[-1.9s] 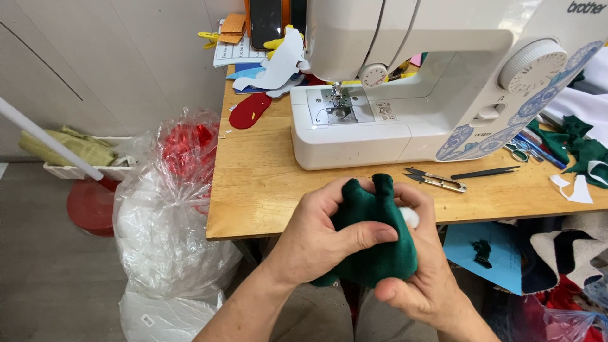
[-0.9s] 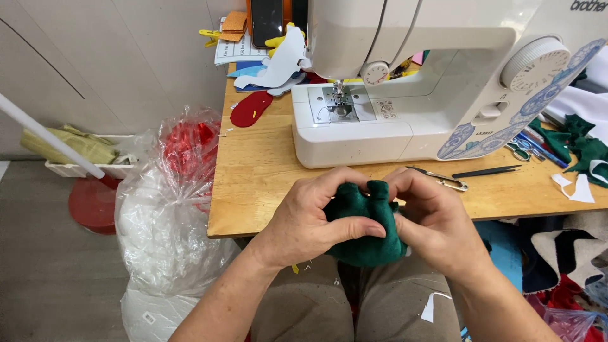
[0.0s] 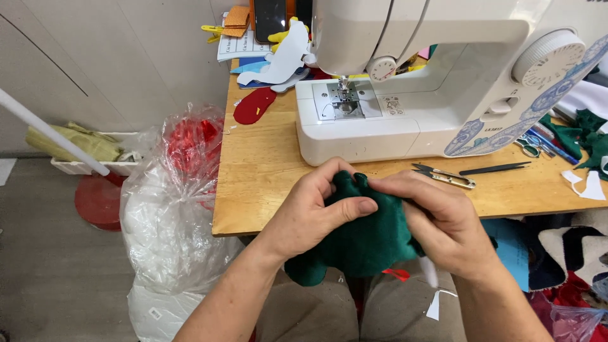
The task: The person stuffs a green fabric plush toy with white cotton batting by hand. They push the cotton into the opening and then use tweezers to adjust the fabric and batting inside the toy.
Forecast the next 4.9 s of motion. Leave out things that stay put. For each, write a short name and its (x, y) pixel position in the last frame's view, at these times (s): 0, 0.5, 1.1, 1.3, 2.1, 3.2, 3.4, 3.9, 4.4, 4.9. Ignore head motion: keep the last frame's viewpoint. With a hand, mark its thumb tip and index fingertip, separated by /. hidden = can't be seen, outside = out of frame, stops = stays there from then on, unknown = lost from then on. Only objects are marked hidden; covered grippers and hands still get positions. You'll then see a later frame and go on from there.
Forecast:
green fabric plush toy: (361, 236) (362, 241) (361, 240) (354, 236) (357, 230) (374, 209) (376, 224) (370, 225) (373, 214) (396, 226)
black tweezers: (494, 168) (494, 168) (494, 168) (494, 168) (494, 168) (494, 168) (494, 168) (494, 168) (510, 173) (474, 230)
left hand: (373, 204)/(357, 193) (389, 222)/(369, 197) (366, 214)/(354, 205) (365, 212)/(352, 200) (364, 225)/(342, 203) (384, 219)/(368, 190) (393, 231)/(366, 205) (380, 206)/(369, 196) (375, 189)/(362, 182) (393, 228)/(383, 198)
right hand: (400, 200)/(373, 186) (383, 203)/(388, 198) (404, 222)/(408, 220) (396, 252)/(373, 228) (389, 255)/(419, 255) (398, 230)/(405, 230) (396, 252)/(399, 206) (527, 173)/(520, 172) (527, 176)/(524, 173) (497, 237)/(492, 226)

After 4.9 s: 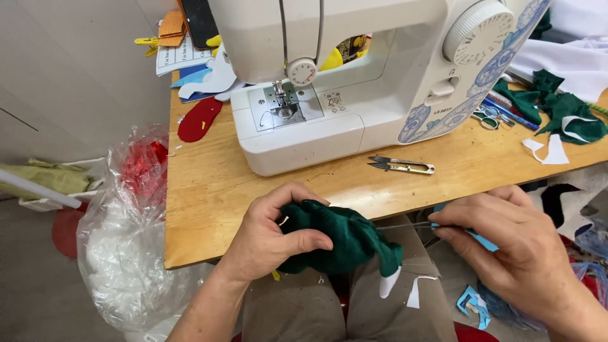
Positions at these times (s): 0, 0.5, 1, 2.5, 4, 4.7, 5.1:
green fabric plush toy: (334, 237) (324, 249) (333, 264) (328, 265) (335, 275) (338, 291) (346, 295)
black tweezers: (423, 224) (413, 252) (419, 275) (375, 251) (400, 282) (405, 282) (428, 294)
left hand: (331, 242)/(320, 209) (318, 253)/(304, 221) (318, 290)/(306, 245) (337, 245)/(323, 231) (338, 265)/(324, 242) (354, 256)/(345, 250) (356, 259)/(336, 255)
right hand: (442, 231)/(437, 220) (441, 255)/(416, 244) (446, 282)/(435, 262) (396, 256)/(379, 246) (397, 293)/(410, 282) (402, 307)/(412, 286) (443, 300)/(417, 269)

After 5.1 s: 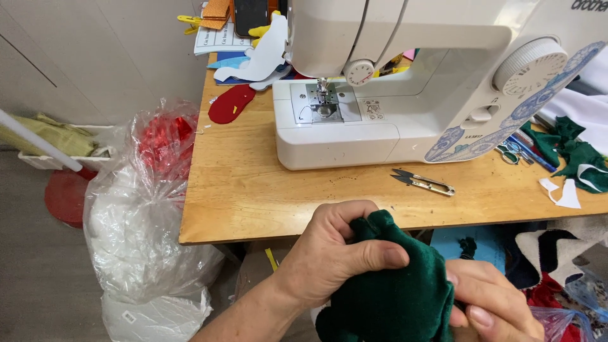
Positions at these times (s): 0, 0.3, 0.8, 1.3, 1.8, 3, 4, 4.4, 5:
green fabric plush toy: (391, 287) (390, 289) (403, 286) (408, 294) (387, 276) (384, 246) (363, 249) (348, 262) (375, 265)
black tweezers: (458, 304) (454, 307) (486, 291) (481, 306) hidden (477, 250) (502, 175) stops
left hand: (407, 254)/(383, 249) (412, 269)/(398, 248) (414, 261)/(411, 231) (428, 279)/(396, 265) (404, 241)/(391, 245) (382, 223)/(381, 204) (369, 234)/(367, 196) (362, 255)/(357, 198) (403, 270)/(371, 244)
right hand: (472, 312)/(447, 278) (472, 314)/(442, 279) (496, 297)/(508, 291) (489, 321)/(481, 294) (444, 284)/(450, 267) (489, 261)/(503, 251) (400, 240)/(386, 216) (374, 256)/(361, 226) (384, 264)/(397, 230)

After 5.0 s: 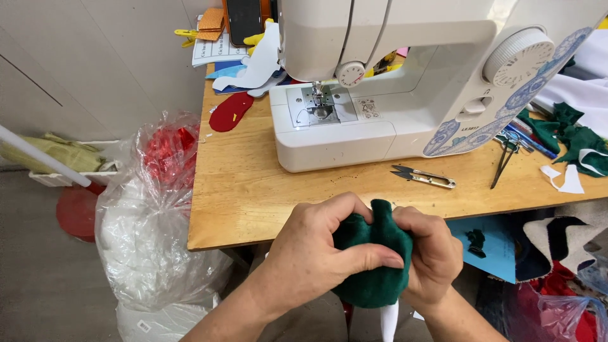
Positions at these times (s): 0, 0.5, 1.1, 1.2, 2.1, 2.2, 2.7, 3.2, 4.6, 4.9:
green fabric plush toy: (375, 258) (348, 242) (355, 244) (349, 238) (365, 211) (370, 216) (315, 200) (286, 152) (247, 158) (245, 155)
left hand: (402, 261)/(370, 238) (358, 226)/(352, 204) (380, 238)/(366, 197) (377, 232)/(364, 188) (369, 234)/(330, 208) (374, 244)/(334, 214) (297, 213)/(294, 168) (324, 211)/(324, 203) (207, 227)/(240, 200) (211, 215)/(243, 185)
right hand: (384, 257)/(396, 223) (379, 226)/(380, 215) (371, 230)/(383, 222) (367, 217)/(388, 221) (358, 190)/(351, 172) (370, 189)/(360, 174) (370, 203)/(332, 154) (323, 134)/(303, 117) (274, 145)/(276, 135) (271, 141)/(273, 131)

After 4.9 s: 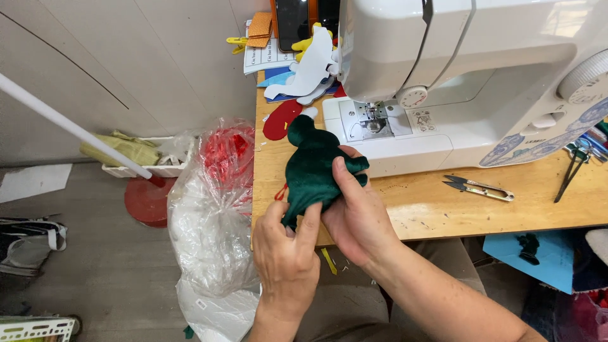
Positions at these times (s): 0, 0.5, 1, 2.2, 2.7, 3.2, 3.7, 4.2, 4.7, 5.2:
green fabric plush toy: (316, 173) (313, 152) (328, 163) (330, 160) (318, 156) (326, 161) (320, 155) (327, 161) (335, 164) (337, 180)
left hand: (286, 225)/(316, 201) (332, 207)/(347, 202) (333, 215)/(322, 184) (340, 212)/(345, 231) (332, 201)/(317, 174) (344, 213)/(354, 195) (335, 209)/(334, 193) (366, 217)/(362, 189) (368, 223)/(331, 249) (361, 230)/(356, 256)
right hand: (341, 161)/(341, 149) (333, 184)/(350, 149) (337, 146)/(319, 159) (331, 137)/(312, 151) (326, 131)/(317, 140) (322, 139)/(318, 153) (323, 130)/(318, 140) (320, 138)/(318, 150) (330, 138)/(328, 151) (336, 143)/(323, 161)

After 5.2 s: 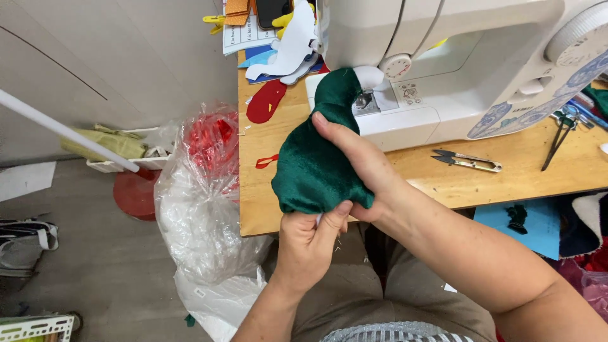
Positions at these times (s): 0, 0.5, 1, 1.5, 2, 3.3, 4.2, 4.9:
green fabric plush toy: (318, 157) (318, 156) (338, 163) (344, 172) (337, 144) (337, 141) (338, 134) (346, 142)
left hand: (346, 207)/(341, 233) (342, 203)/(337, 220) (355, 211)/(387, 228) (372, 219)/(376, 267) (359, 209)/(348, 176) (360, 201)/(365, 181) (362, 184)/(364, 176) (374, 204)/(379, 240)
right hand: (315, 118)/(303, 138) (325, 118)/(317, 156) (375, 214)/(361, 183) (397, 209)/(371, 175) (383, 215)/(374, 175) (381, 197)/(376, 163) (384, 183)/(369, 157) (398, 192)/(381, 156)

